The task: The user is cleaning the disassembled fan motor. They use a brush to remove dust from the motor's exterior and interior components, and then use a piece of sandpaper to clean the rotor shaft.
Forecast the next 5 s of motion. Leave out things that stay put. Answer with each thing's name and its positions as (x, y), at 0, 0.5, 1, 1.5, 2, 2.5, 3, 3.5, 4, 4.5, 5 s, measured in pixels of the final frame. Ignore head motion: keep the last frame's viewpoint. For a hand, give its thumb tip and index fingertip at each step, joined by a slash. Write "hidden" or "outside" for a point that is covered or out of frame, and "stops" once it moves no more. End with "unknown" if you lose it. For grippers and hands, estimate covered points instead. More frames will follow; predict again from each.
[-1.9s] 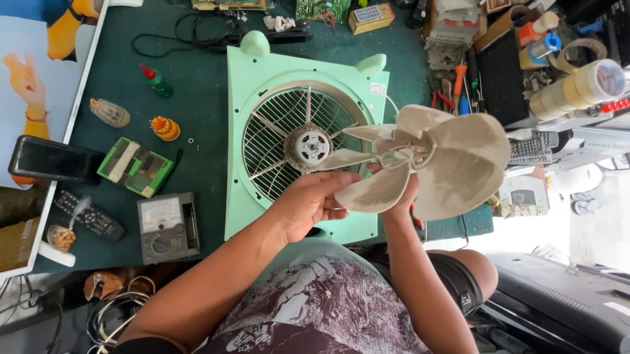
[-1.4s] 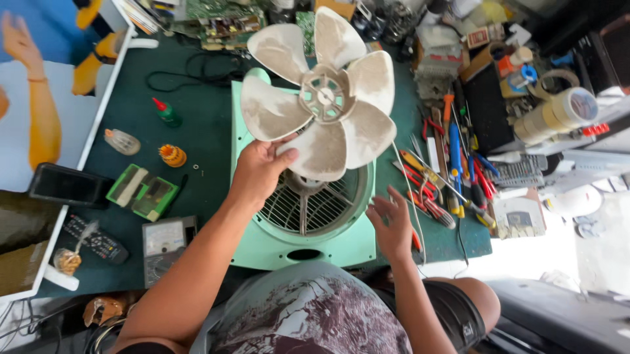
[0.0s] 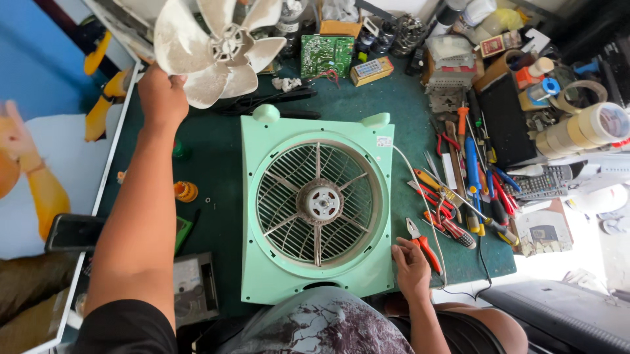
dusty white fan blade: (224, 45) (346, 59) (350, 64) (347, 81) stops
mint green fan housing with motor: (320, 204) (320, 204) (320, 204) (320, 204) (320, 196) (329, 195) stops
left hand: (178, 73)/(177, 61) (307, 51)/(308, 45) (316, 53)/(312, 43) (310, 66)/(305, 38) (275, 234)/(247, 225) (274, 231)/(255, 227) (302, 241)/(297, 229) (331, 196)/(330, 194) (349, 195)/(348, 185) (345, 200)/(329, 195) (332, 199)/(331, 191)
right hand: (395, 248)/(397, 240) (396, 250)/(398, 243) (396, 257)/(396, 253) (398, 245)/(394, 241) (388, 233)/(391, 230) (403, 233)/(399, 229) (413, 240)/(406, 240) (409, 240)/(408, 241) stops

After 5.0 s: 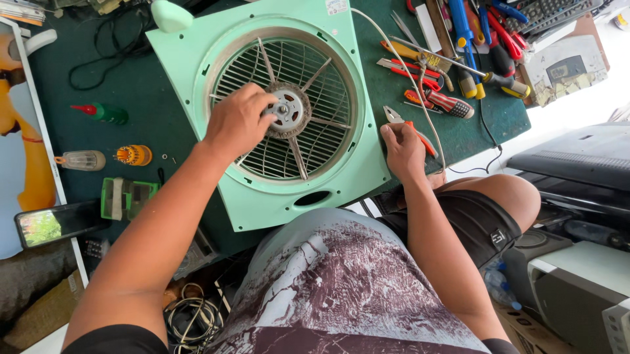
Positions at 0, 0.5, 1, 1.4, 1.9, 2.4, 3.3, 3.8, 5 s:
white power cord: (414, 83) (414, 83) (414, 83) (414, 83) (414, 83) (414, 83) (414, 83) (414, 83) (388, 37)
left hand: (275, 114)/(272, 106) (278, 108)/(277, 104) (278, 112)/(276, 112) (279, 112)/(275, 113) (275, 112)/(275, 111) (292, 106)/(285, 106) (294, 104)/(279, 108) (285, 109)/(282, 107) (214, 196)/(206, 195)
right hand: (384, 128)/(385, 130) (385, 130)/(386, 132) (385, 130)/(386, 131) (322, 127)/(326, 115) (292, 118)/(295, 117) (295, 119)/(295, 118) (398, 123)/(392, 139) (395, 152)/(401, 143) (389, 68)/(394, 55)

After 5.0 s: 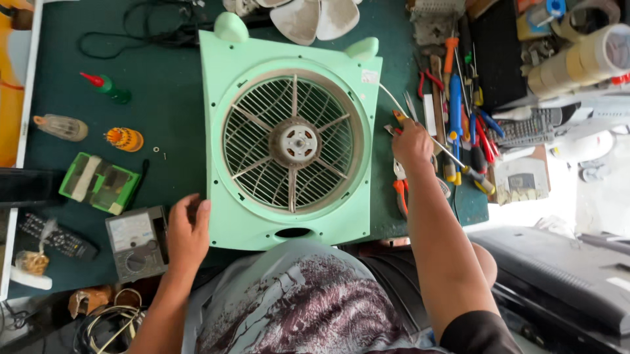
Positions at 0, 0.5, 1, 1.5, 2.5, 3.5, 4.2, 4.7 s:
small yellow-handled paintbrush: (402, 119) (402, 119) (407, 122) (426, 132) (340, 159) (317, 111) (270, 112) (255, 151)
long screwdriver with black and yellow handle: (466, 169) (476, 189) (466, 172) (452, 183) stops
white power cord: (404, 112) (427, 125) (419, 109) (413, 146) stops
left hand: (208, 202)/(197, 199) (202, 202)/(208, 197) (205, 201)/(204, 201) (218, 210)/(222, 207) (212, 205)/(218, 203) (251, 220)/(211, 191) (243, 218)/(206, 192) (248, 218)/(208, 191)
right hand: (396, 136)/(402, 127) (430, 137)/(423, 136) (413, 129)/(416, 119) (435, 128)/(439, 125) (341, 145)/(346, 138) (322, 101)/(327, 98) (283, 107)/(290, 108) (270, 144)/(266, 138)

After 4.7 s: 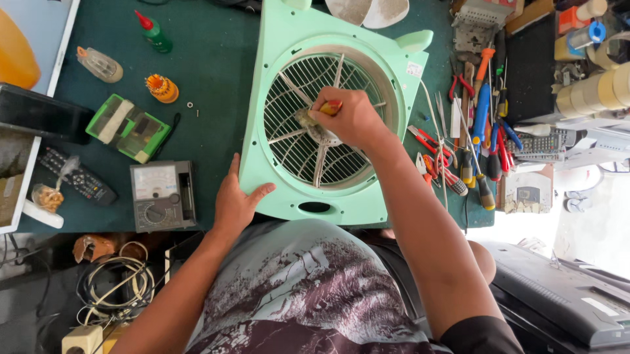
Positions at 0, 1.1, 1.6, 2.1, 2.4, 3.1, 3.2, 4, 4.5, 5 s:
small yellow-handled paintbrush: (319, 112) (371, 163) (372, 171) (342, 165) (340, 178) (372, 165) (370, 163) (368, 168) (379, 169) (369, 174)
left hand: (276, 186)/(237, 155) (285, 180)/(261, 150) (330, 152)/(329, 148) (313, 166)/(310, 154) (310, 166)/(303, 171) (328, 153)/(331, 152) (327, 146)/(333, 152) (344, 163)/(342, 154) (323, 148)/(321, 144) (342, 164)/(340, 157)
right hand: (316, 113)/(314, 107) (381, 163)/(383, 161) (375, 171)/(379, 168) (336, 167)/(337, 162) (336, 182)/(337, 177) (389, 167)/(386, 165) (386, 165)/(385, 163) (379, 168)/(379, 167) (396, 172)/(394, 171) (381, 175)/(380, 173)

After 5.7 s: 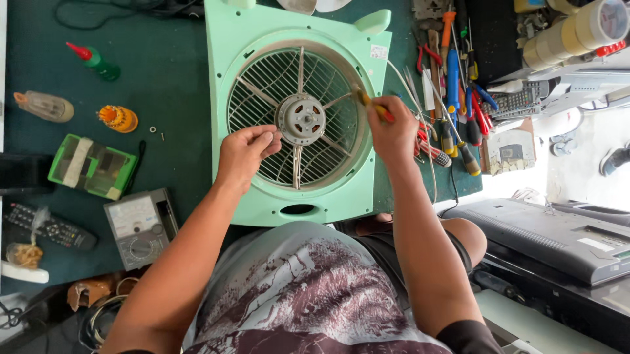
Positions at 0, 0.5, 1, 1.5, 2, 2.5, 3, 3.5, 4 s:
small yellow-handled paintbrush: (371, 104) (355, 117) (359, 148) (344, 170) (356, 146) (366, 157) (349, 182) (292, 149) (275, 158)
left hand: (270, 135)/(272, 129) (265, 137)/(269, 131) (273, 141)/(276, 136) (320, 163)/(317, 156) (277, 141)/(281, 135) (289, 145)/(292, 143) (320, 176)/(316, 164) (252, 120)/(250, 114) (231, 122)/(231, 115)
right hand: (368, 106)/(374, 101) (351, 118)/(353, 112) (367, 146)/(370, 143) (358, 169)/(359, 167) (363, 144)/(366, 144) (380, 156)/(383, 154) (364, 184)/(366, 183) (291, 154)/(291, 151) (281, 156)/(283, 151)

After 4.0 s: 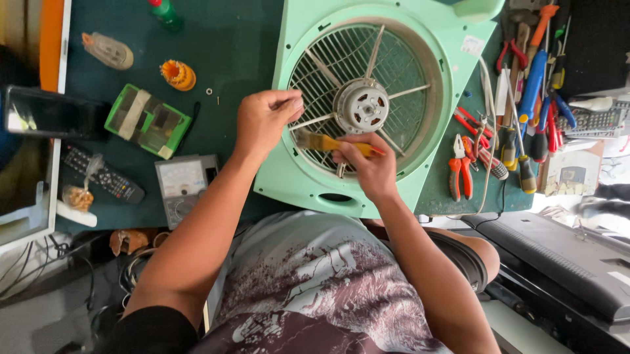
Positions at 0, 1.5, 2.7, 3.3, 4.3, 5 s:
small yellow-handled paintbrush: (335, 145) (344, 63) (366, 106) (403, 113) (352, 141) (359, 74)
left hand: (298, 100)/(299, 92) (248, 74)/(243, 70) (335, 89)/(334, 82) (263, 59)/(261, 51) (270, 89)/(264, 86) (251, 79)/(256, 96)
right hand: (342, 144)/(344, 139) (342, 64)/(344, 56) (385, 108)/(385, 108) (420, 118)/(423, 117) (352, 149)/(353, 146) (363, 68)/(353, 78)

